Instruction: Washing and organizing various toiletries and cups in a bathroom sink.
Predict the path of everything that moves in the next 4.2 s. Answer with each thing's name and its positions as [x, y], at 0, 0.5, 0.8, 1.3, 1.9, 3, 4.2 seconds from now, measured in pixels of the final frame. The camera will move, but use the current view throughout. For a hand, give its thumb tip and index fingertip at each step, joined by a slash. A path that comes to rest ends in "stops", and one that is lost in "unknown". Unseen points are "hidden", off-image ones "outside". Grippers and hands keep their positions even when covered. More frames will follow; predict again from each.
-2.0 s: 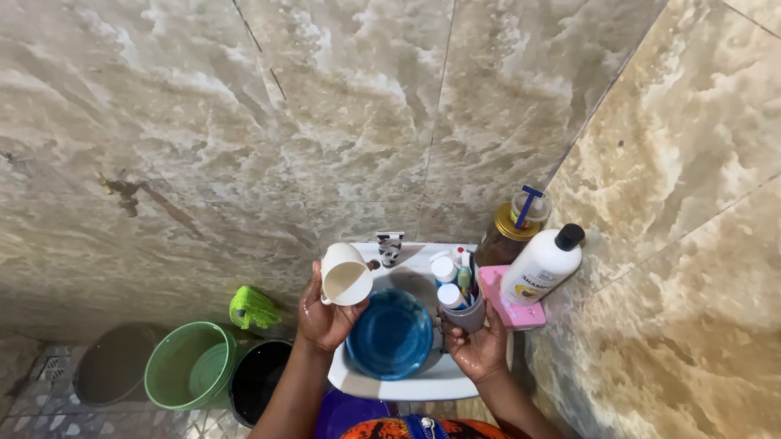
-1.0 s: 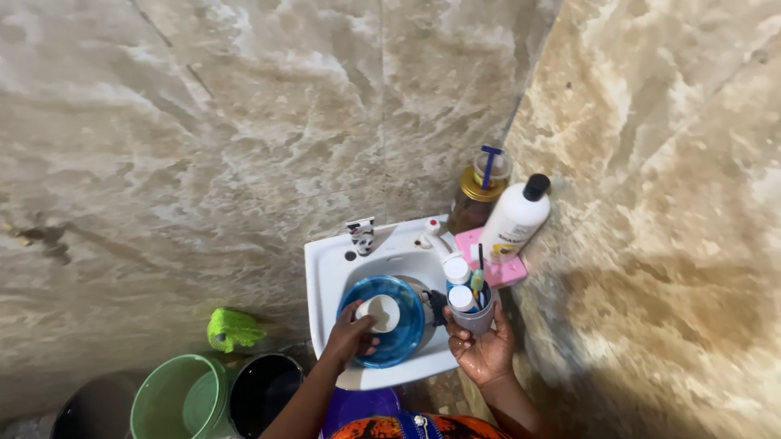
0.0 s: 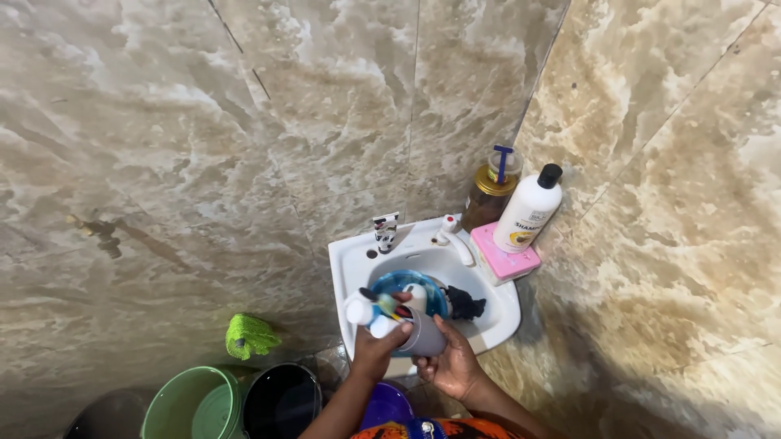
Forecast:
white mug: [415, 296] [415, 296] [415, 296] [415, 296] [415, 296] [385, 311] [429, 266]
grey plastic cup: [420, 334] [443, 330] [456, 331] [438, 327] [413, 332] [343, 347] [351, 349]
bunch of toothbrushes and toothpaste tubes: [378, 312] [328, 300] [352, 316] [370, 335] [373, 348] [311, 370] [314, 367]
left hand: [414, 332]/[404, 300] [322, 291]/[317, 268] [355, 316]/[354, 291] [364, 320]/[380, 306] [356, 330]/[381, 323] [293, 361]/[315, 351] [302, 360]/[322, 354]
right hand: [441, 315]/[417, 328] [468, 309]/[433, 323] [474, 296]/[432, 308] [469, 306]/[429, 299] [413, 364]/[407, 316] [384, 341]/[391, 307] [420, 280]/[443, 263]

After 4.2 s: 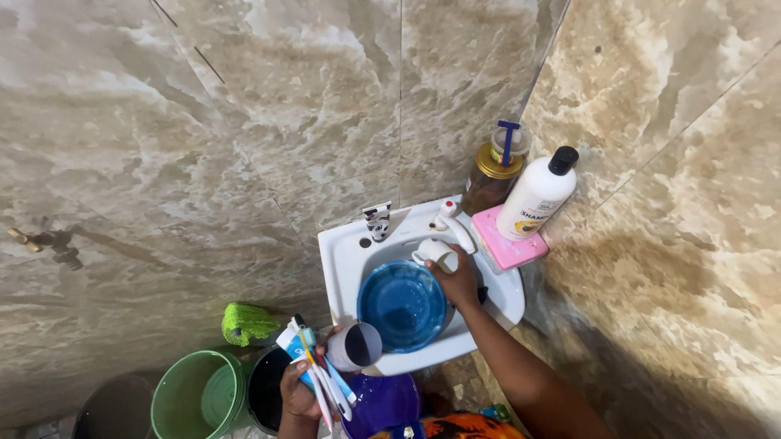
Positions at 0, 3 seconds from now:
blue plastic bowl: [402, 306] [420, 280]
right hand: [426, 263]/[450, 242] [441, 315]/[446, 308]

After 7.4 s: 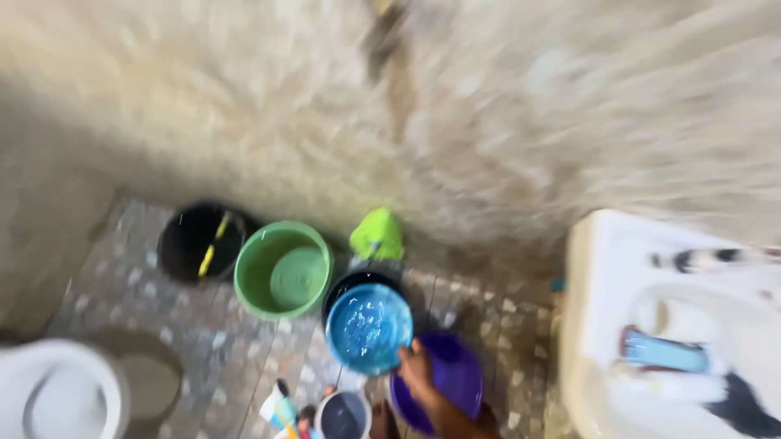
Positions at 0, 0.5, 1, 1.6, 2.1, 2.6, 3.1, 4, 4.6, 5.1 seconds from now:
grey plastic cup: hidden hidden [289, 382] [368, 341] [442, 337] [449, 310] [443, 300] [518, 323] stops
bunch of toothbrushes and toothpaste tubes: hidden hidden [236, 428] [316, 376] [394, 338] [402, 315] [399, 309] [487, 320] stops
blue plastic bowl: [369, 328] [375, 359] [509, 381] [529, 332] [537, 324] [583, 361] stops
right hand: [398, 347]/[396, 340] [402, 347]/[395, 340] [498, 355]/[486, 347] [503, 324]/[500, 321] [513, 321]/[512, 311] [515, 302]/[524, 295] [493, 284]/[486, 283] [522, 358]/[507, 345] [516, 360]/[501, 337] [528, 376]/[501, 344]

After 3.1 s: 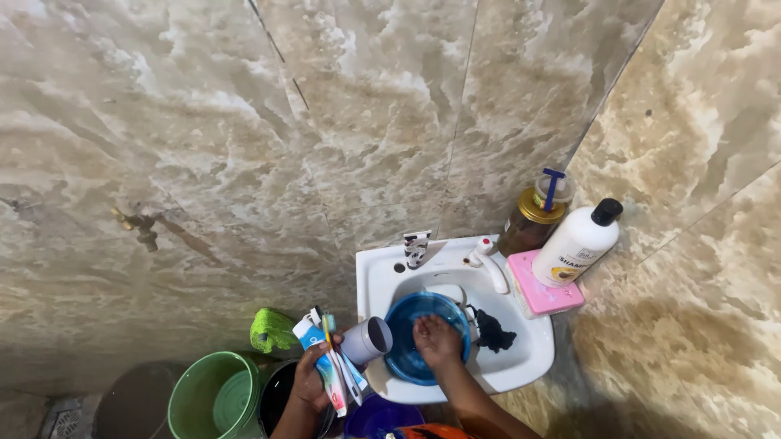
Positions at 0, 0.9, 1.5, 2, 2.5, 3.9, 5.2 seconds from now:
grey plastic cup: [366, 340] [431, 338] [432, 337] [439, 335] [436, 347] [435, 339] [477, 327]
bunch of toothbrushes and toothpaste tubes: [331, 360] [405, 344] [409, 343] [416, 343] [406, 346] [410, 346] [449, 336]
left hand: [323, 343]/[339, 341] [394, 330]/[410, 326] [405, 326]/[416, 324] [414, 323]/[425, 321] [406, 324]/[417, 324] [408, 323]/[417, 322] [462, 325]/[453, 307]
right hand: [438, 314]/[432, 315] [450, 367]/[438, 361] [449, 371]/[436, 356] [451, 380]/[429, 361] [443, 379]/[432, 359] [442, 387]/[431, 365] [467, 320]/[453, 317]

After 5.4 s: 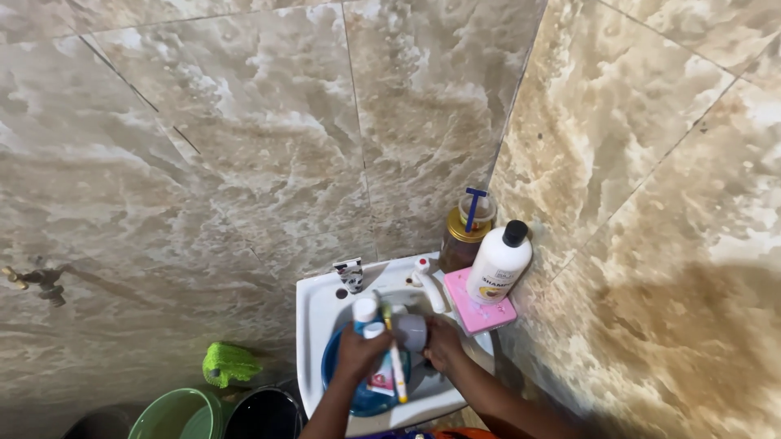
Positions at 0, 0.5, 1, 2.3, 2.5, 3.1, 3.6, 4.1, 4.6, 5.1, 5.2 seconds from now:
grey plastic cup: [410, 332] [340, 359] [344, 346] [398, 358] [399, 358] [403, 347] [399, 349] [391, 343] [392, 345] [384, 313] [398, 305]
bunch of toothbrushes and toothpaste tubes: [382, 348] [301, 380] [314, 369] [373, 363] [375, 363] [372, 352] [376, 357] [366, 360] [369, 364] [360, 336] [375, 324]
left hand: [390, 337]/[386, 324] [302, 365]/[315, 351] [310, 354]/[323, 342] [374, 350]/[386, 347] [375, 349]/[387, 345] [372, 338]/[385, 333] [372, 337]/[382, 334] [362, 341]/[373, 336] [365, 342]/[374, 336] [361, 324]/[360, 317] [375, 313]/[372, 307]
right hand: [425, 323]/[418, 320] [388, 341]/[385, 342] [362, 312]/[356, 316] [415, 394]/[418, 388] [407, 400]/[404, 383] [407, 406]/[392, 389] [409, 386]/[396, 371] [401, 374]/[392, 354] [407, 377]/[391, 365] [418, 291]/[414, 294] [428, 279]/[422, 282]

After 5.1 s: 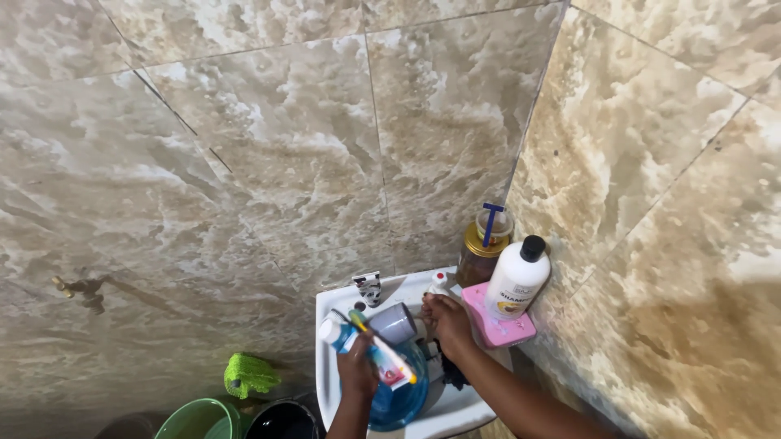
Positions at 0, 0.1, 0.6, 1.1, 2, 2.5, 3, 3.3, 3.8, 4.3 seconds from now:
grey plastic cup: [392, 324] [405, 316] [419, 281] [360, 328] [352, 344] [426, 316] [433, 320] [437, 327] [456, 332] [455, 338]
bunch of toothbrushes and toothpaste tubes: [367, 348] [382, 336] [397, 301] [342, 349] [326, 359] [393, 316] [407, 325] [392, 329] [375, 336] [345, 338]
left hand: [368, 335]/[367, 328] [382, 324]/[379, 319] [407, 291]/[393, 279] [348, 339]/[338, 334] [329, 342]/[330, 340] [398, 304]/[404, 301] [417, 316]/[416, 303] [401, 319]/[402, 304] [385, 326]/[387, 322] [356, 328]/[354, 319]
right hand: [426, 304]/[422, 306] [436, 292]/[430, 294] [444, 258]/[438, 255] [446, 271]/[443, 266] [404, 319]/[397, 320] [424, 301]/[420, 296] [429, 346]/[426, 300] [429, 356]/[445, 308] [441, 358]/[465, 310] [441, 356]/[472, 306]

